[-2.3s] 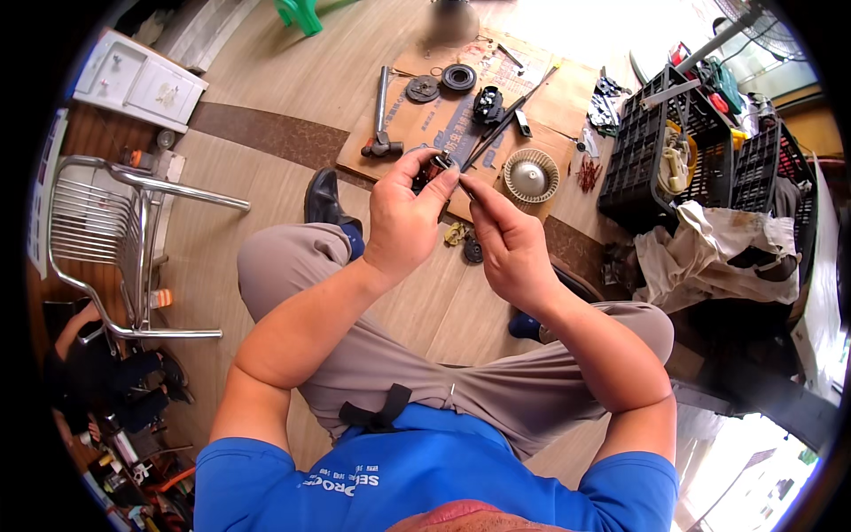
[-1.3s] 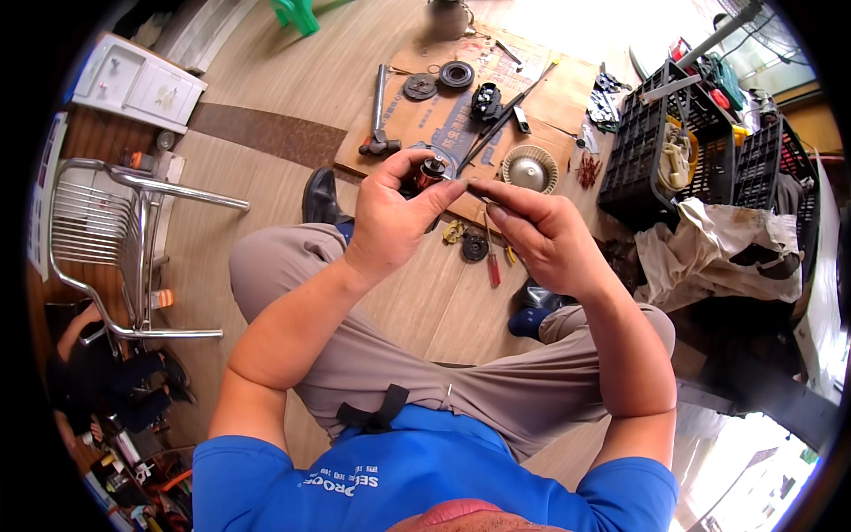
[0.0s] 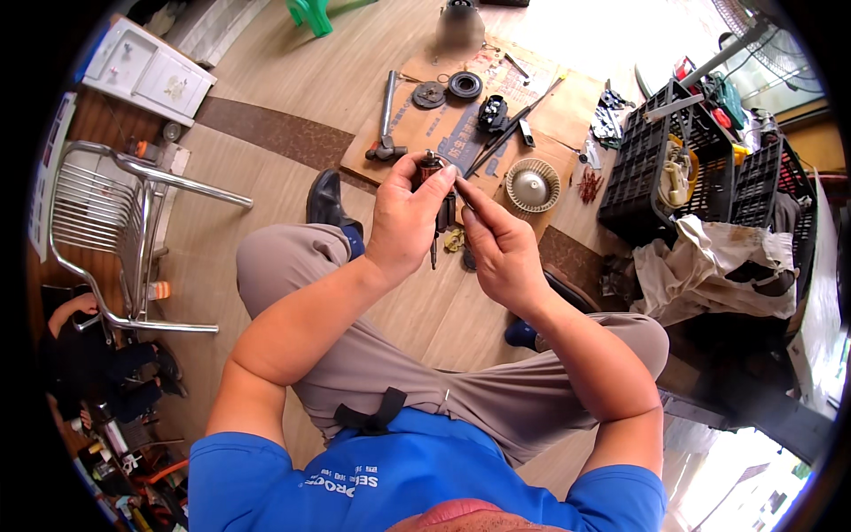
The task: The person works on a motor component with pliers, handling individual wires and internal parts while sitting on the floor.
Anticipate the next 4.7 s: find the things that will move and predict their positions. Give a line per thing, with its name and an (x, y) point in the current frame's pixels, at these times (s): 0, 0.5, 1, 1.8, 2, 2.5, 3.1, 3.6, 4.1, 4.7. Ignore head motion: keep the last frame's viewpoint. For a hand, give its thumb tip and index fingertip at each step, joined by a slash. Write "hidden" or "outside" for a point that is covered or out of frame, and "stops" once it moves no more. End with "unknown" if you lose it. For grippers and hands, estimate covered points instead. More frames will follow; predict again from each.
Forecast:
motor armature with copper commutator: (439, 193) (432, 189) (435, 185) (444, 209) (450, 245) (448, 304) (419, 252) (409, 206) (418, 193) (412, 203)
green-handled screwdriver: (461, 196) (477, 209) (467, 208) (509, 206) (481, 241) (467, 281) (501, 226) (487, 212) (514, 208) (512, 226)
left hand: (447, 170)/(446, 163) (454, 199)/(452, 183) (458, 190)/(453, 186) (461, 224)/(451, 185) (465, 262)/(462, 218) (454, 319)/(456, 296) (422, 266)/(419, 250) (429, 216)/(422, 197) (438, 203)/(431, 190) (427, 207)/(426, 174)
right hand: (462, 216)/(456, 188) (491, 226)/(469, 209) (471, 226)/(461, 202) (484, 217)/(490, 204) (464, 258)/(472, 240) (463, 316)/(466, 300) (494, 249)/(508, 251) (481, 219)/(490, 215) (513, 222)/(517, 217) (509, 244)/(515, 242)

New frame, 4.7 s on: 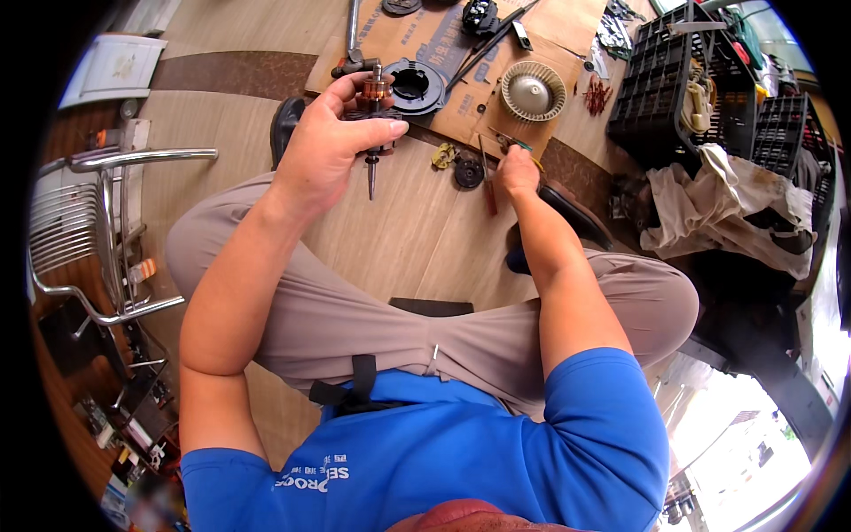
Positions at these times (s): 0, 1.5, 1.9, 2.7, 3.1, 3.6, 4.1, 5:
motor armature with copper commutator: (375, 120) (392, 140) (431, 162) (393, 136) (406, 149) (418, 157) stops
yellow-handled cutting pliers: hidden (475, 123) (477, 142) (506, 124) (460, 204) (456, 216) (460, 218) (458, 211)
left hand: (395, 122)/(392, 81) (405, 179)/(425, 123) (422, 178)/(462, 121) (403, 153)/(417, 107) (428, 192)/(433, 139) (438, 205)/(438, 155) (437, 208)/(434, 159) (442, 200)/(438, 150)
right hand: (506, 158)/(512, 155) (486, 112)/(470, 101) (501, 107)/(480, 99) (519, 170)/(479, 129) (486, 257)/(441, 200) (484, 266)/(442, 221) (483, 259)/(452, 231) (472, 254)/(446, 231)

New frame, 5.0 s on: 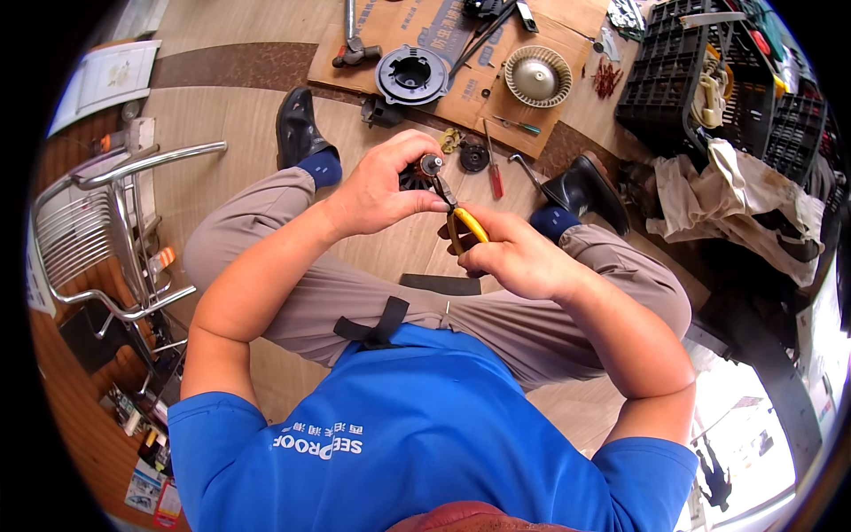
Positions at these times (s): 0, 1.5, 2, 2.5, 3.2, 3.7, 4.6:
motor armature with copper commutator: (422, 173) (424, 184) (421, 185) (435, 178) (383, 133) (382, 134) (429, 166)
yellow-handled cutting pliers: (457, 217) (459, 219) (456, 224) (473, 219) (423, 203) (432, 205) (493, 159)
left hand: (441, 209)/(437, 162) (441, 214)/(446, 185) (438, 224)/(438, 193) (441, 213)/(440, 174) (400, 155)/(400, 129) (403, 161)/(402, 137) (443, 169)/(455, 136)
right hand: (467, 261)/(445, 237) (472, 244)/(452, 243) (475, 256)/(438, 235) (473, 237)/(450, 227) (421, 195)/(407, 185) (423, 200)/(417, 197) (513, 184)/(511, 124)

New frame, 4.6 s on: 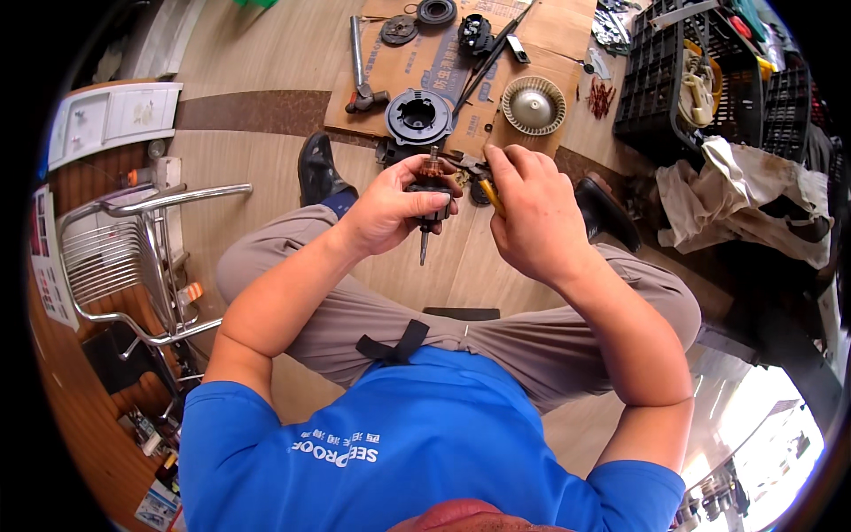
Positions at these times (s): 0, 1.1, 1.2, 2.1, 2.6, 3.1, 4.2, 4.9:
yellow-handled cutting pliers: (485, 184) (462, 189) (460, 189) (465, 222) (466, 223) (468, 218) (469, 209) (461, 211)
left hand: (440, 196)/(451, 167) (429, 185)/(436, 161) (433, 190)/(436, 163) (441, 211)/(435, 179) (441, 212)/(436, 182) (429, 192)/(445, 175) (420, 195)/(444, 163) (438, 203)/(439, 173)
right hand: (506, 204)/(498, 149) (479, 209)/(475, 157) (476, 210)/(473, 158) (486, 257)/(469, 243) (490, 254)/(461, 217) (485, 249)/(471, 228) (484, 237)/(478, 207) (472, 232)/(478, 208)

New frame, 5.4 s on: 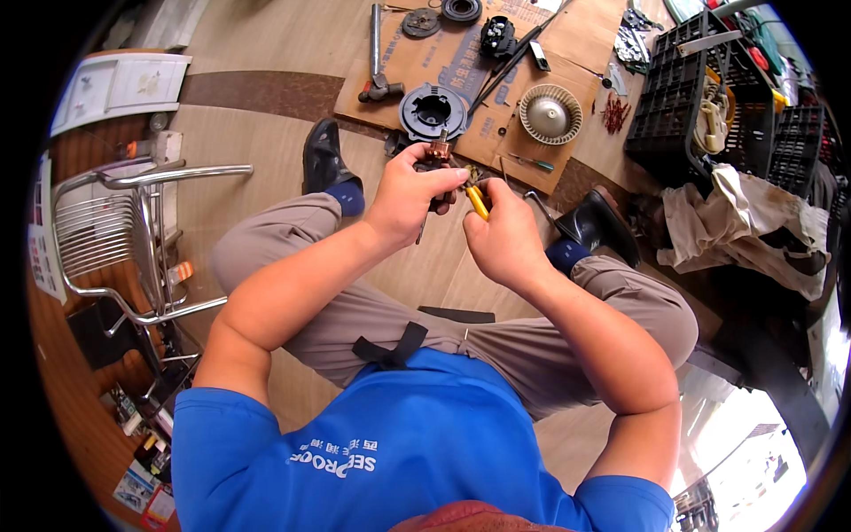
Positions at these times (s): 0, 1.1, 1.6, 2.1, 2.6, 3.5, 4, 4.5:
motor armature with copper commutator: (435, 176) (418, 187) (432, 190) (437, 189) (430, 186) (463, 181) (471, 173) (478, 160)
yellow-handled cutting pliers: (475, 196) (539, 199) (495, 219) (478, 219) (487, 222) (564, 209) hidden hidden
left hand: (459, 174)/(447, 158) (396, 134)/(438, 170) (452, 221)/(449, 176) (465, 227)/(454, 183) (448, 192)/(447, 172) (460, 166)/(458, 165) (484, 175)/(479, 165) (486, 169)/(473, 155)
right hand: (469, 216)/(480, 202) (498, 214)/(505, 196) (485, 235)/(488, 206) (476, 239)/(480, 208) (479, 216)/(505, 185) (566, 198)/(577, 192) (552, 171)/(571, 168) (534, 170)/(540, 160)

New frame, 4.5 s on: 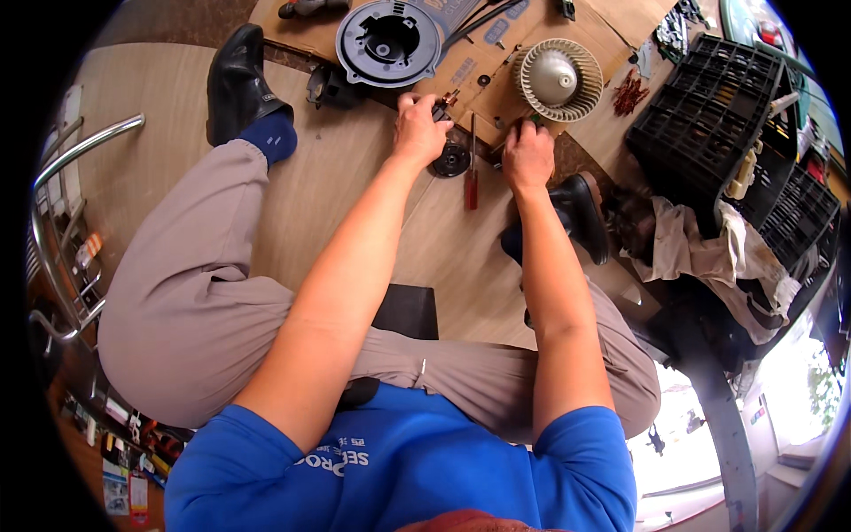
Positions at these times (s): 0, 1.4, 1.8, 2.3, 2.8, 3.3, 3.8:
motor armature with copper commutator: (440, 109) (451, 115) (452, 114) (458, 116) stops
green-handled screwdriver: (535, 121) (494, 91) (492, 110) (484, 121) (471, 121) (463, 128) (467, 137)
left hand: (449, 123)/(435, 100) (464, 130)/(450, 99) (467, 118)/(448, 100) (465, 117)/(458, 104) (466, 110)/(448, 108) (472, 109)/(448, 116) (480, 120)/(446, 119)
right hand: (512, 134)/(522, 122) (490, 92)/(503, 87) (489, 110)/(495, 107) (484, 125)/(488, 117) (472, 128)/(478, 120) (465, 136)/(465, 125) (466, 143)/(470, 153)

